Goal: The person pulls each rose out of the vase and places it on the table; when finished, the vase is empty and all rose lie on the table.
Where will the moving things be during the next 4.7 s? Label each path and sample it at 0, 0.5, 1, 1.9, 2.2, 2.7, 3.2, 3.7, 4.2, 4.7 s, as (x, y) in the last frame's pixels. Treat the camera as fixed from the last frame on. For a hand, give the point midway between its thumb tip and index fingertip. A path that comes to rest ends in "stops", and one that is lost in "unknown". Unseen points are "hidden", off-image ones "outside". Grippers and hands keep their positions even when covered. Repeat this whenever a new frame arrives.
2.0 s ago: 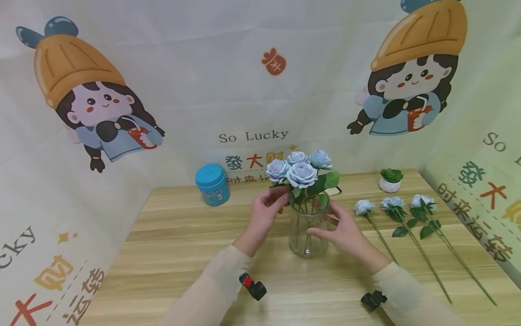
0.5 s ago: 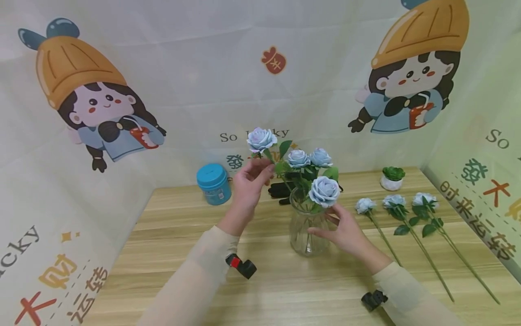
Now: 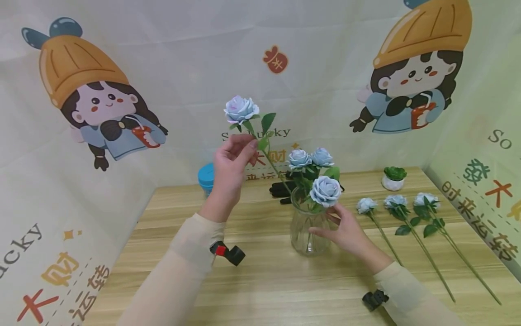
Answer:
light blue rose: (241, 110) (215, 93) (230, 129) (253, 191) (259, 201) (261, 209) (261, 213) stops
left hand: (250, 143) (229, 131) (234, 160) (247, 209) (252, 216) (255, 221) (257, 225) (256, 221) (270, 197) (289, 182)

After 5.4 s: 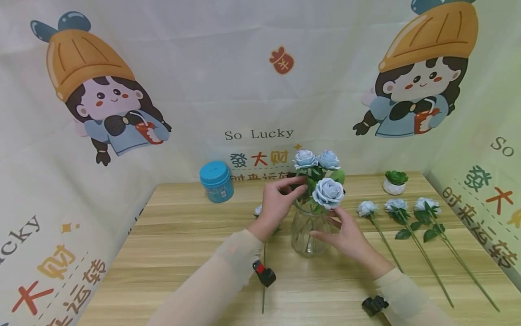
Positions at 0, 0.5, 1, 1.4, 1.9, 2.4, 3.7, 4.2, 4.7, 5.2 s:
light blue rose: (304, 160) (307, 160) (305, 161) (301, 158) (294, 142) (284, 129) (238, 89) (248, 119) (237, 150) (228, 179)
left hand: (297, 181) (300, 181) (298, 181) (294, 177) (289, 164) (281, 153) (246, 118) (248, 143) (236, 171) (225, 196)

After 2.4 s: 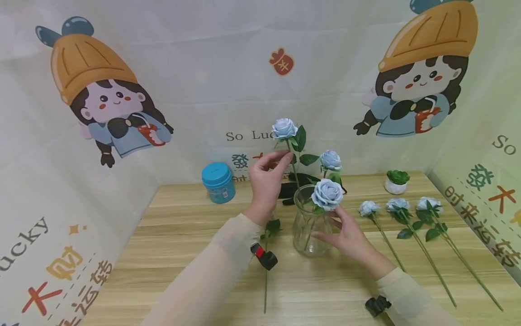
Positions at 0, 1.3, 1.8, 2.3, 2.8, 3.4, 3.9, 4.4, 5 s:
light blue rose: (284, 129) (239, 90) (249, 120) (238, 151) (229, 180) (229, 202) (231, 209) (232, 215) (233, 214)
left hand: (281, 153) (246, 119) (249, 144) (237, 172) (226, 196) (223, 216) (225, 221) (226, 226) (229, 210)

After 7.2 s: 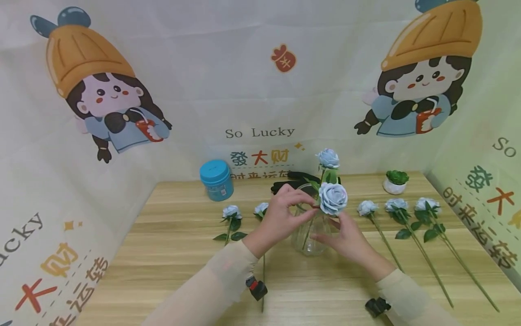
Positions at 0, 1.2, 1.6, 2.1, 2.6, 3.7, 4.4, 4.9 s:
light blue rose: (332, 198) (312, 151) (299, 135) (286, 112) (265, 91) (241, 136) (210, 169) (201, 194)
left hand: (307, 206) (298, 178) (291, 165) (283, 146) (269, 129) (237, 164) (205, 191) (195, 213)

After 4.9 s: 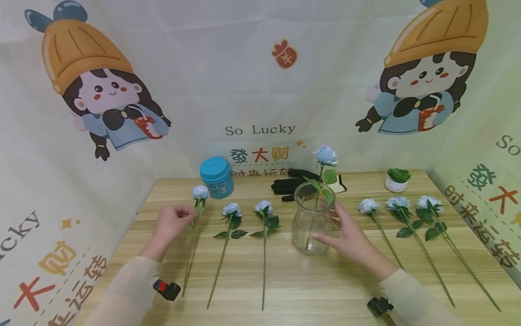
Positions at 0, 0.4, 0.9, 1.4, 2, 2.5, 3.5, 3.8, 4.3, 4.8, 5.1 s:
light blue rose: (200, 193) (205, 207) stops
light blue rose: (326, 156) (326, 156) (326, 156) (326, 156) (326, 156) (326, 156) (326, 156) (339, 163) (324, 161) (316, 160) (315, 160)
left hand: (195, 212) (198, 221) (200, 223) (198, 216) (231, 196) (265, 183) (302, 174) (310, 177) (315, 183) (307, 185) (305, 184)

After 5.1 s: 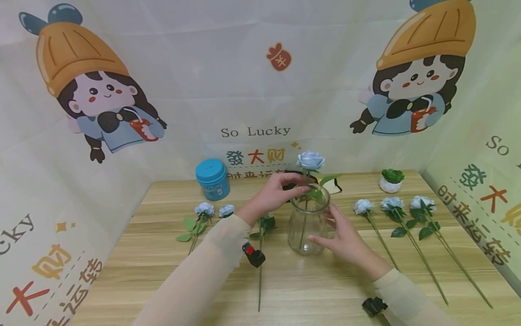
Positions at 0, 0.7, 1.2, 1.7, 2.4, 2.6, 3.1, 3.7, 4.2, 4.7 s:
light blue rose: (310, 161) (308, 154) (306, 139) (291, 110) (257, 82) (251, 89) (224, 135) (196, 172) (170, 191) (168, 205)
left hand: (300, 185) (298, 179) (294, 168) (286, 146) (262, 122) (252, 128) (224, 163) (193, 193) (168, 208) (165, 219)

